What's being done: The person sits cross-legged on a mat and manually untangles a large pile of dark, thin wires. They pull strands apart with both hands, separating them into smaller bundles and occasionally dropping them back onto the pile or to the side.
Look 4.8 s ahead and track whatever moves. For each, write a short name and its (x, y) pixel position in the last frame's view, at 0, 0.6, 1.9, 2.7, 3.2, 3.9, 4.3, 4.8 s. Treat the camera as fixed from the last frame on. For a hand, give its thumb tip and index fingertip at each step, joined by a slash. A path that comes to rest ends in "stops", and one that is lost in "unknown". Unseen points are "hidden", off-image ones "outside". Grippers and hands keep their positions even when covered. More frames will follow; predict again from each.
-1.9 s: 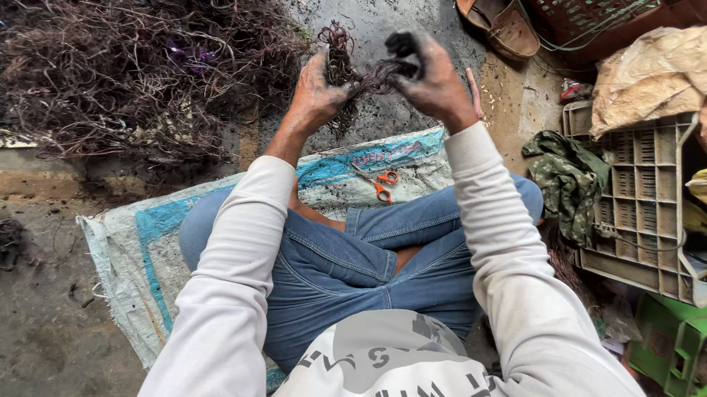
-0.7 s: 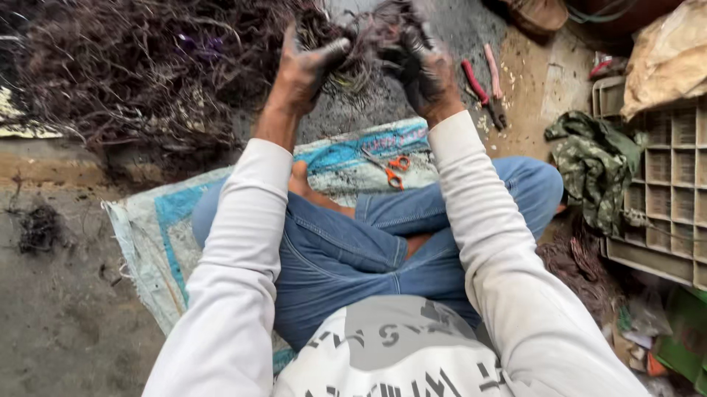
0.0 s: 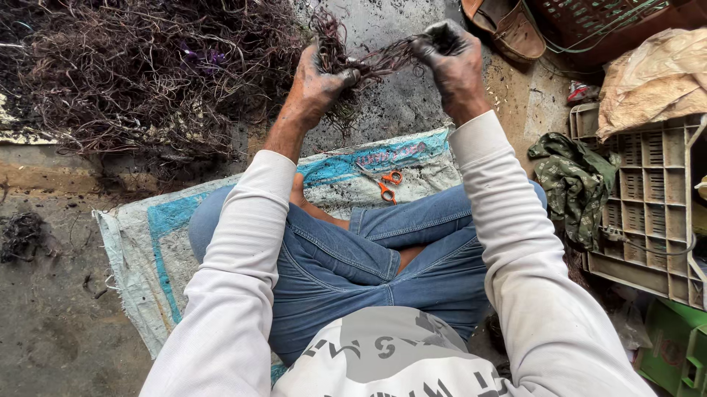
small tangled bundle of dark wires: (351, 62) (342, 53) (351, 58) (353, 63) (359, 64) (362, 68) (359, 66) (365, 70)
left hand: (351, 76)/(316, 47) (346, 74)/(318, 43) (353, 67)/(333, 35) (361, 74)/(331, 49) (363, 76)/(326, 46) (358, 78)/(337, 49) (351, 78)/(328, 54) (353, 80)/(335, 51)
right hand: (411, 41)/(421, 42) (382, 138)/(375, 121) (413, 68)/(420, 39) (404, 72)/(405, 55) (405, 65)/(403, 47) (412, 50)/(406, 59) (404, 58)/(398, 48) (408, 45)/(415, 37)

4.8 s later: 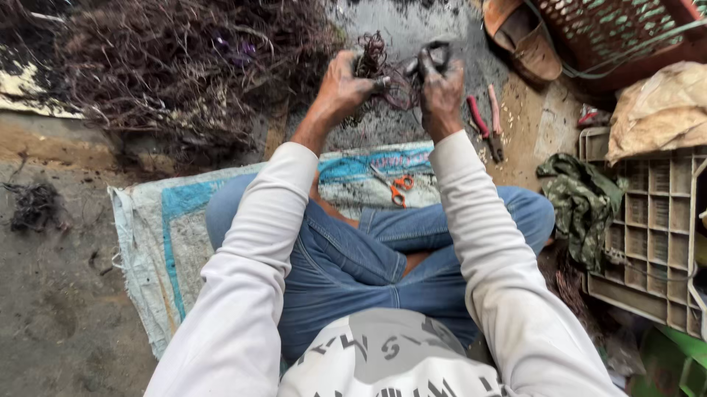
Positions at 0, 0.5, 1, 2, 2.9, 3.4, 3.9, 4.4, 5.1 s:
left hand: (370, 82)/(354, 53) (375, 81)/(357, 57) (373, 79)/(358, 57) (362, 81)/(364, 56) (378, 78)/(368, 67) (379, 66)/(346, 51) (379, 63)/(345, 44) (386, 70)/(335, 39) (379, 72)/(351, 28)
right hand: (427, 53)/(433, 46) (418, 63)/(419, 57) (424, 60)/(437, 37) (424, 71)/(451, 25) (425, 56)/(423, 59) (443, 54)/(430, 48) (416, 84)/(416, 63) (413, 78)/(423, 54) (404, 85)/(405, 62)

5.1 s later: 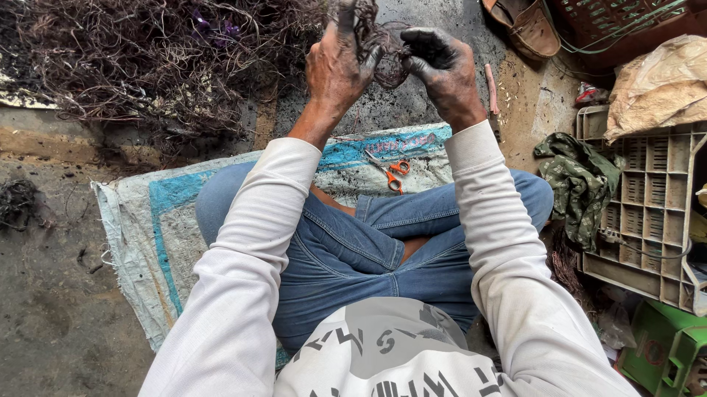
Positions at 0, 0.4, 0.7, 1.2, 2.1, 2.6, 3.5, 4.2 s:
left hand: (376, 48)/outside (379, 55)/(367, 37) (379, 54)/(367, 38) (374, 62)/(361, 54) (356, 60)/(357, 63) (366, 57)/(361, 55) (369, 55)/(363, 51) (362, 54)/(362, 54)
right hand: (404, 63)/(406, 38) (411, 37)/(414, 32) (405, 45)/(403, 35) (402, 42)/(411, 33) (458, 16)/(459, 13) (404, 48)/(405, 50) (433, 34)/(443, 13) (420, 53)/(438, 10)

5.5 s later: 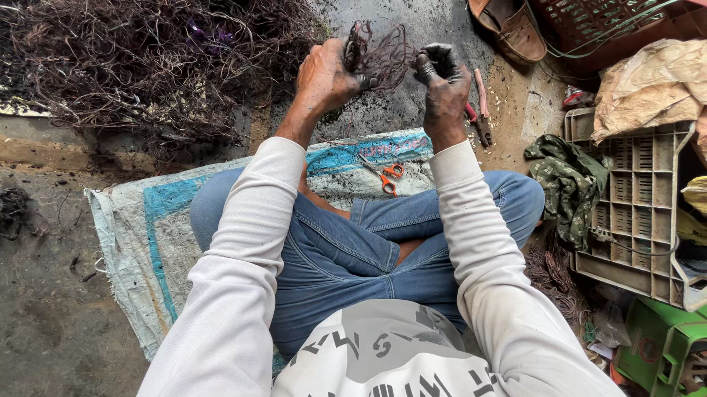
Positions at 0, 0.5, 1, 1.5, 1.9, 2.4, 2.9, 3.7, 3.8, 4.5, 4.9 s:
small tangled bundle of dark wires: (373, 57) (374, 58) (373, 62) (362, 50) (366, 59) (360, 71) (360, 70) (365, 70) stops
left hand: (371, 78)/(353, 58) (373, 79)/(357, 57) (370, 87)/(354, 65) (362, 54)/(329, 34) (397, 86)/outside (373, 62)/(371, 49) (369, 59)/(353, 47) (363, 64)/(353, 45) (364, 64)/(351, 43) (358, 67)/(356, 43) (370, 67)/(358, 45)
right hand: (423, 58)/(424, 57) (425, 53)/(414, 46) (422, 52)/(419, 52) (422, 50)/(415, 54) (395, 53)/(389, 42) (386, 57)/(387, 38) (381, 54)/(382, 50) (409, 47)/(404, 42) (408, 50)/(416, 31) (391, 63)/(388, 42) (393, 56)/(395, 49)

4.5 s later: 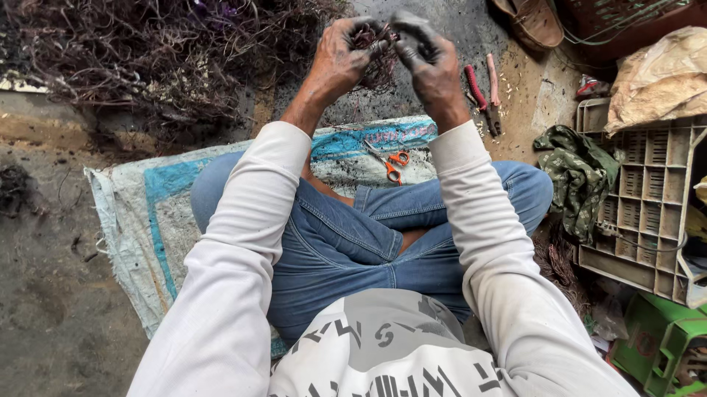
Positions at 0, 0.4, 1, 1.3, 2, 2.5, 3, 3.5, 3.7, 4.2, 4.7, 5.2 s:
left hand: (368, 49)/(367, 23) (380, 50)/(368, 25) (371, 46)/(365, 23) (361, 50)/(361, 18) (363, 45)/(385, 19) (373, 46)/(373, 30) (361, 55)/(364, 18) (382, 43)/(372, 30) (365, 43)/(364, 18) (358, 50)/(366, 24) (369, 40)/(362, 19) (372, 38)/(369, 42)
right hand: (403, 46)/(401, 22) (405, 38)/(407, 30) (403, 36)/(407, 26) (403, 35)/(401, 20) (389, 47)/outside (389, 38)/(392, 32) (411, 23)/(395, 32) (387, 43)/(389, 32) (391, 42)/(392, 31) (401, 29)/(395, 33) (389, 37)/(388, 32) (390, 38)/(388, 46)

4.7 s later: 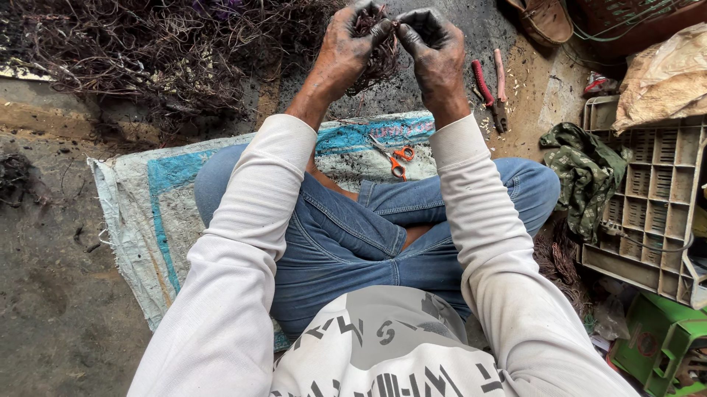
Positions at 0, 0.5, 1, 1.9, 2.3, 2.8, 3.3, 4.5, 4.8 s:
left hand: (378, 30)/(371, 9) (380, 28)/(378, 32) (382, 25)/(374, 12) (386, 35)/(385, 18) (393, 36)/(385, 26) (385, 30)/(377, 15) (382, 38)/(376, 34) (382, 43)/(373, 29) (372, 36)/(354, 14)
right hand: (398, 27)/(398, 22) (399, 28)/(397, 37) (398, 32)/(396, 18) (405, 33)/(406, 42) (409, 31)/(405, 30) (398, 34)/(400, 26) (392, 35)/(393, 37) (396, 30)/(394, 28) (411, 23)/(415, 18)

